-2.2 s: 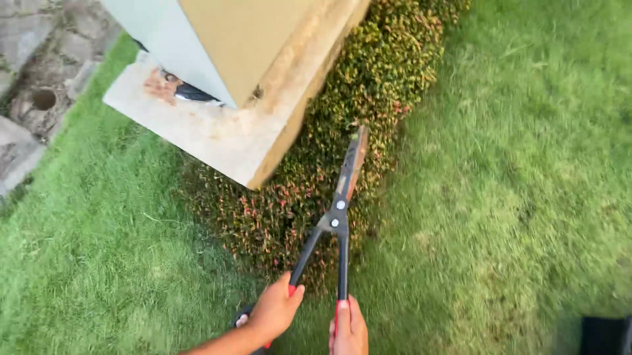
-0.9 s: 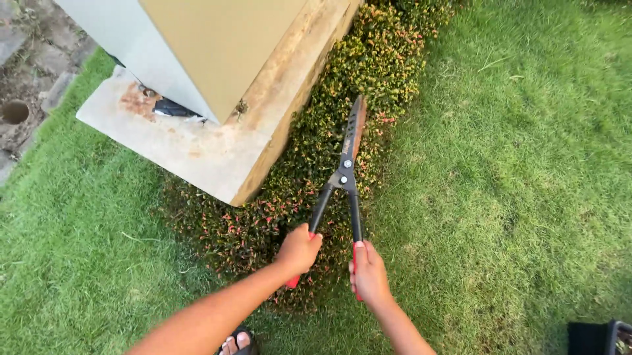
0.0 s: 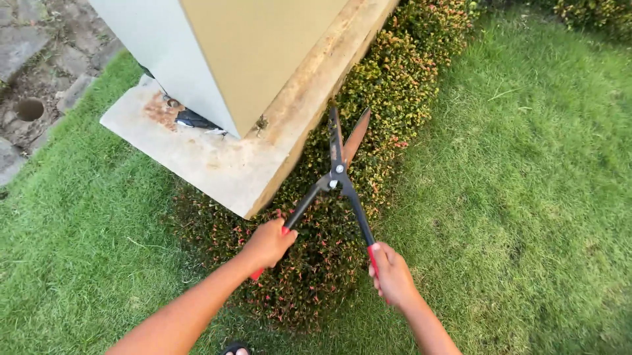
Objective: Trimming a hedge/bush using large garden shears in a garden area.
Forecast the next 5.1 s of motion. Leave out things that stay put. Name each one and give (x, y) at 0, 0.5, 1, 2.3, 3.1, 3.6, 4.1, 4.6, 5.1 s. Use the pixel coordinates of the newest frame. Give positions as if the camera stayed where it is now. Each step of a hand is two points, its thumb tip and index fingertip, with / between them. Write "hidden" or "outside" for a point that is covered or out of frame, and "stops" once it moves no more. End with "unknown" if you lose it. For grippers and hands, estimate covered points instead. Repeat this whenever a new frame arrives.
hedge shears with red grips: (338, 177) (339, 170) (345, 153) (363, 146) (310, 223) (312, 204) (321, 200) (321, 184) (333, 179)
left hand: (295, 235)/(284, 241) (320, 227)/(311, 232) (320, 206)/(310, 212) (331, 209)/(324, 212) (267, 288)/(256, 293) (288, 273)/(278, 279) (280, 257)/(271, 262) (298, 245)/(290, 249) (294, 234)/(287, 236)
right hand: (374, 248)/(369, 244) (358, 233)/(352, 235) (377, 215)/(370, 219) (382, 217)/(375, 231) (345, 301)/(343, 293) (331, 277)/(325, 282) (353, 270)/(349, 266) (339, 251)/(335, 261) (363, 246)/(357, 246)

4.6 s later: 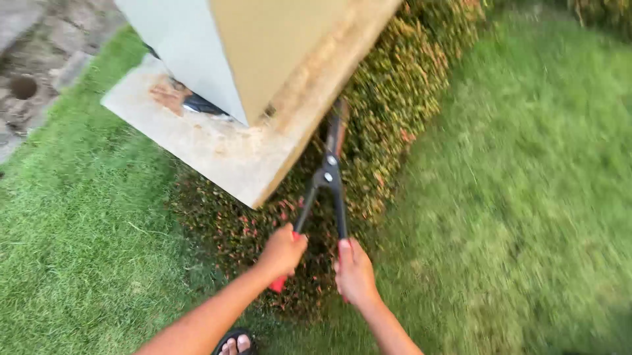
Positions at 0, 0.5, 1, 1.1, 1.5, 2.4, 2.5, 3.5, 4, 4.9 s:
hedge shears with red grips: (330, 173) (343, 168) (340, 183) (337, 200) (315, 220) (329, 201) (328, 198) (378, 226) (368, 224) (339, 216)
left hand: (304, 234)/(296, 238) (301, 223)/(293, 225) (301, 248)/(294, 250) (289, 269)/(282, 270) (270, 288)/(261, 291) (294, 264)/(284, 269) (309, 261)/(302, 267) (317, 288)/(300, 288) (352, 125)/(351, 118) (339, 120)/(343, 116)
right hand: (346, 243)/(341, 253) (372, 239)/(364, 238) (364, 260)/(354, 260) (368, 283)/(359, 284) (346, 303)/(345, 292) (364, 272)/(359, 264) (355, 268)/(350, 267) (414, 323)/(413, 312) unknown

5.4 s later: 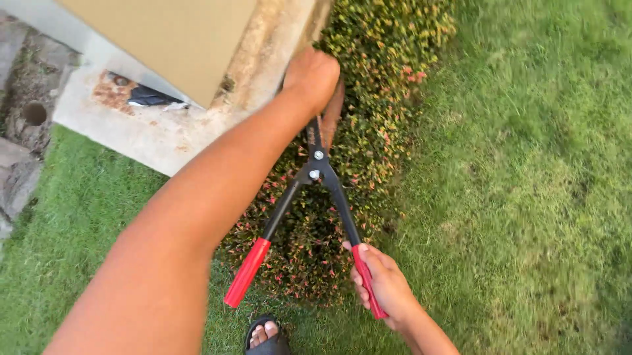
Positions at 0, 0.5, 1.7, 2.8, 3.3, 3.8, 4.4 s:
hedge shears with red grips: (317, 168) (320, 164) (335, 154) (351, 113) (356, 84) (358, 69) (378, 79)
left hand: (322, 81)/(322, 82) (260, 275)/(236, 269) (298, 251)/(293, 266) (318, 209)/(311, 226) (330, 187)/(325, 204) (345, 171)/(342, 191) (339, 170)/(329, 189)
right hand: (363, 248)/(344, 246) (368, 242)/(349, 240) (389, 230)/(373, 227) (399, 187)/(382, 188) (404, 162)/(385, 164) (399, 144)/(382, 150) (426, 152)/(403, 158)

